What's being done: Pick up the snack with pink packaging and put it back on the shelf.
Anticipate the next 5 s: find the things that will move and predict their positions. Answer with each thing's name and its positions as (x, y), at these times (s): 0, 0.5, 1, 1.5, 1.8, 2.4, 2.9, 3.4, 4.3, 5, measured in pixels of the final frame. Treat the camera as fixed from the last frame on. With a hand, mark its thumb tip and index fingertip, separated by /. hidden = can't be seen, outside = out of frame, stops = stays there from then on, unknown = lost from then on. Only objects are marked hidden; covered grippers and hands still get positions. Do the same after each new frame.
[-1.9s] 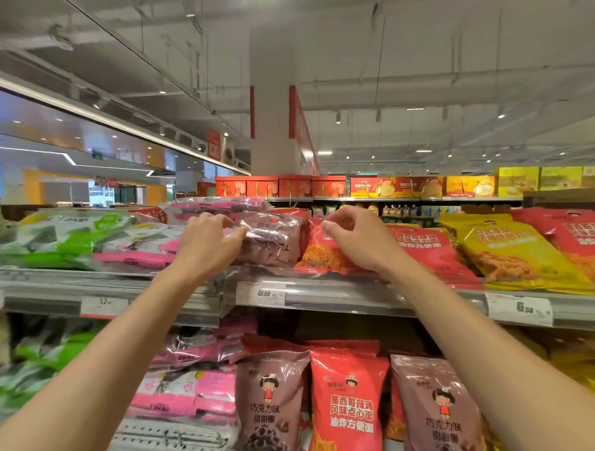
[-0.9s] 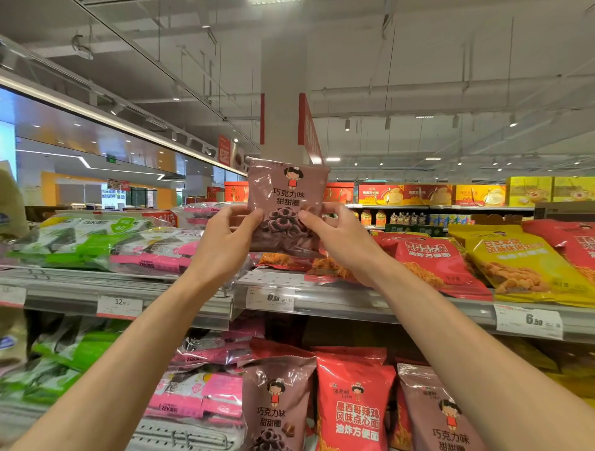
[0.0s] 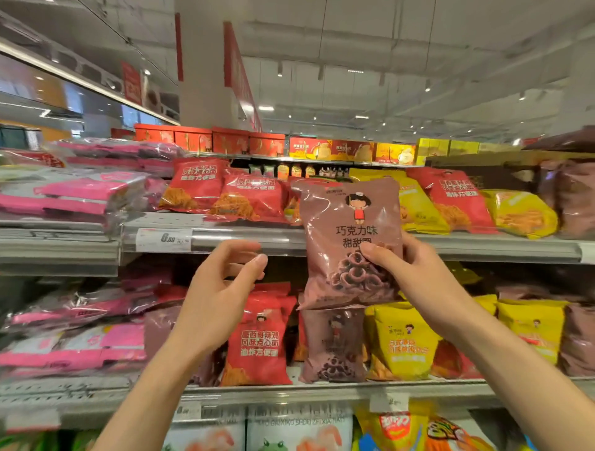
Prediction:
pinkish-brown chocolate ring snack bag: (351, 242) (513, 278) outside outside outside outside outside outside outside outside
left hand: (262, 256)/(262, 248) (420, 296)/(418, 285) (573, 282)/(571, 273) outside outside outside outside outside outside outside
right hand: (364, 245)/(358, 236) (535, 285)/(516, 271) outside outside outside outside outside outside outside outside

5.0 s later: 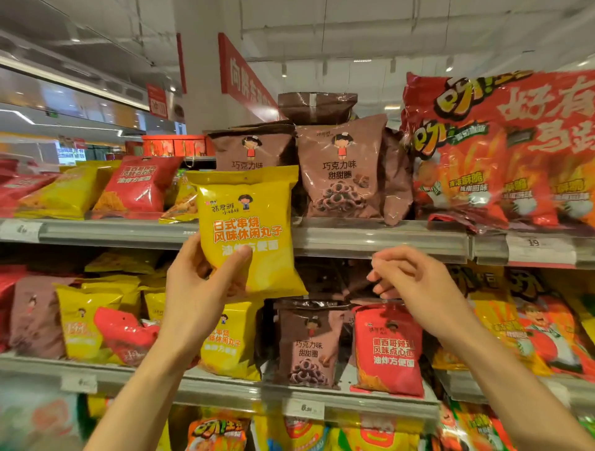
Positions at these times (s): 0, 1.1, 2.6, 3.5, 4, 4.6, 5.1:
yellow snack bag: (246, 232) (28, 247) (45, 166) (130, 165) (141, 174) (147, 187) (134, 181)
red noodle snack bag: (138, 186) (138, 186) (122, 175) (159, 172) (162, 177) (151, 178) (107, 195)
left hand: (243, 249)/(235, 237) outside (4, 161)/(17, 149) (97, 148)/(89, 134) (115, 155)/(112, 150) (123, 182)/(129, 171) (7, 222)/(13, 214)
right hand: (375, 261)/(374, 261) (128, 282)/(128, 277) (106, 178)/(133, 172) (153, 173)/(177, 161) (158, 175)/(179, 160) (146, 175)/(170, 163) (105, 200)/(127, 183)

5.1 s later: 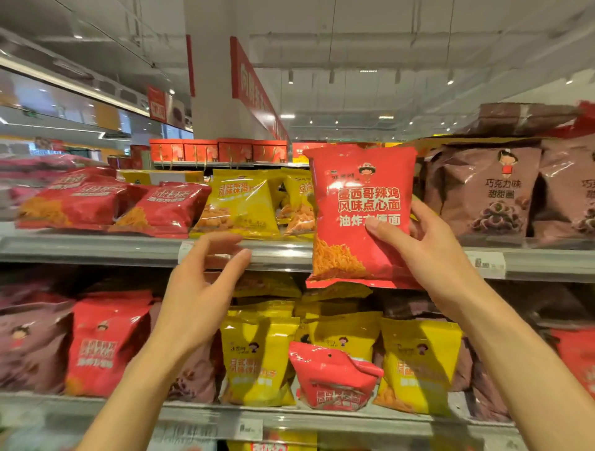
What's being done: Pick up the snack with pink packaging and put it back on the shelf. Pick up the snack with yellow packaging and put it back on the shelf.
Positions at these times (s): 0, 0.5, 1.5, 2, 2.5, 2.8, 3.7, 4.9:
red noodle snack bag: (363, 216) (226, 273) (57, 161) outside (33, 189) (35, 193) (14, 199) (14, 199)
left hand: (245, 249)/(245, 239) (103, 285)/(104, 272) (10, 156)/(40, 155) outside (2, 176)/(7, 150) (15, 183)/(23, 155) outside outside
right hand: (369, 222)/(375, 202) (233, 288)/(251, 263) (57, 155)/(84, 148) (24, 153)/(71, 145) (58, 195)/(110, 174) (73, 191)/(108, 171) (39, 200)/(53, 192) (27, 359)/(64, 344)

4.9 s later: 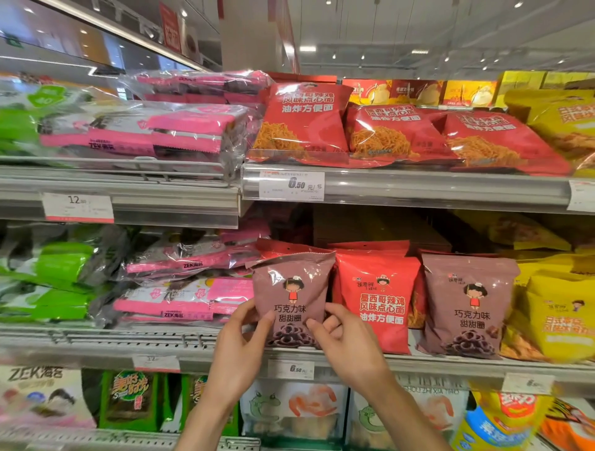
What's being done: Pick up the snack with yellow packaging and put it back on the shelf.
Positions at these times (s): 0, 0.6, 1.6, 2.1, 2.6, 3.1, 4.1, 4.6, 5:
pinkish-brown chocolate ring snack bag: (292, 299) (301, 303) (583, 410) outside outside outside outside outside outside
left hand: (272, 313)/(272, 299) (275, 315)/(279, 301) (433, 386)/(432, 378) outside outside outside outside outside outside
right hand: (310, 315)/(321, 299) (311, 312)/(320, 292) outside/(582, 409) outside outside outside outside outside outside

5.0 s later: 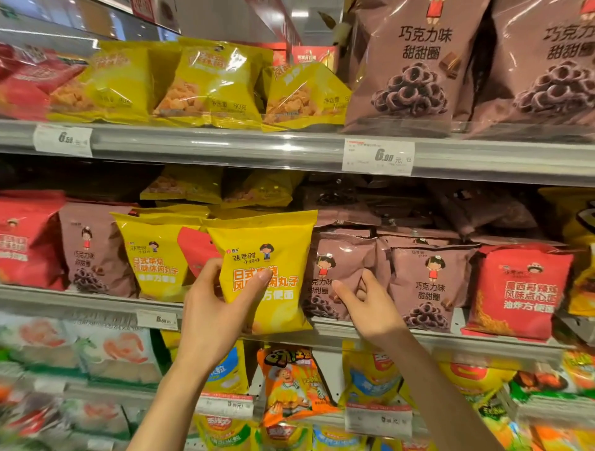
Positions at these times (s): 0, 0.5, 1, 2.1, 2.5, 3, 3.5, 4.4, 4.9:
yellow snack bag: (264, 272) (265, 296) (233, 343) outside outside outside (56, 265) (122, 263) (211, 256)
red noodle snack bag: (196, 251) (196, 251) (196, 251) (196, 251) (196, 251) (196, 251) (196, 251) (208, 263) (275, 293)
left hand: (267, 272)/(251, 274) (266, 294)/(249, 293) (230, 350)/(220, 332) outside outside outside (46, 265)/(57, 260) (116, 262)/(119, 259) (202, 250)/(192, 236)
right hand: (332, 281)/(342, 283) (368, 310)/(366, 308) (331, 347)/(327, 346) (35, 329)/(29, 331) (82, 262)/(81, 263) (100, 265)/(115, 258) (188, 296)/(203, 315) (237, 256)/(246, 250) (310, 287)/(313, 280)

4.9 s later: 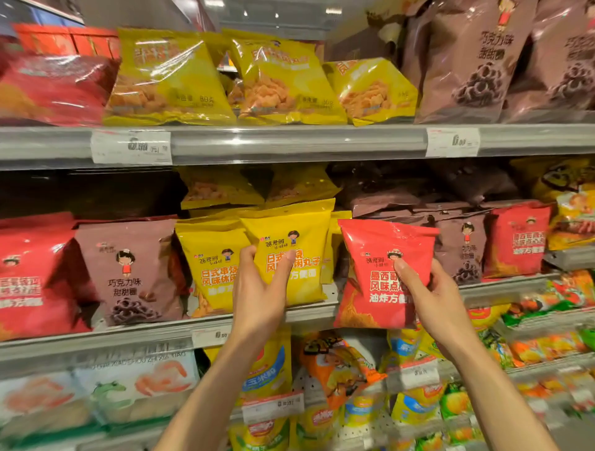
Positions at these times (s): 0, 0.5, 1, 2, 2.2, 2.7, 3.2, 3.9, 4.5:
yellow snack bag: (291, 255) (313, 258) (315, 261) (301, 263) stops
red noodle snack bag: (383, 274) (393, 282) (382, 291) (150, 315) (51, 313) outside outside outside outside
left hand: (290, 249)/(255, 239) (315, 253)/(279, 245) (315, 276)/(277, 251) (36, 335)/(40, 332) outside outside outside outside (54, 312)/(64, 286)
right hand: (399, 264)/(396, 258) (409, 272)/(402, 264) (396, 277)/(391, 271) (157, 301)/(170, 287) (55, 298)/(78, 282) outside (6, 288)/(46, 267) (21, 304)/(56, 272) (142, 291)/(171, 276)

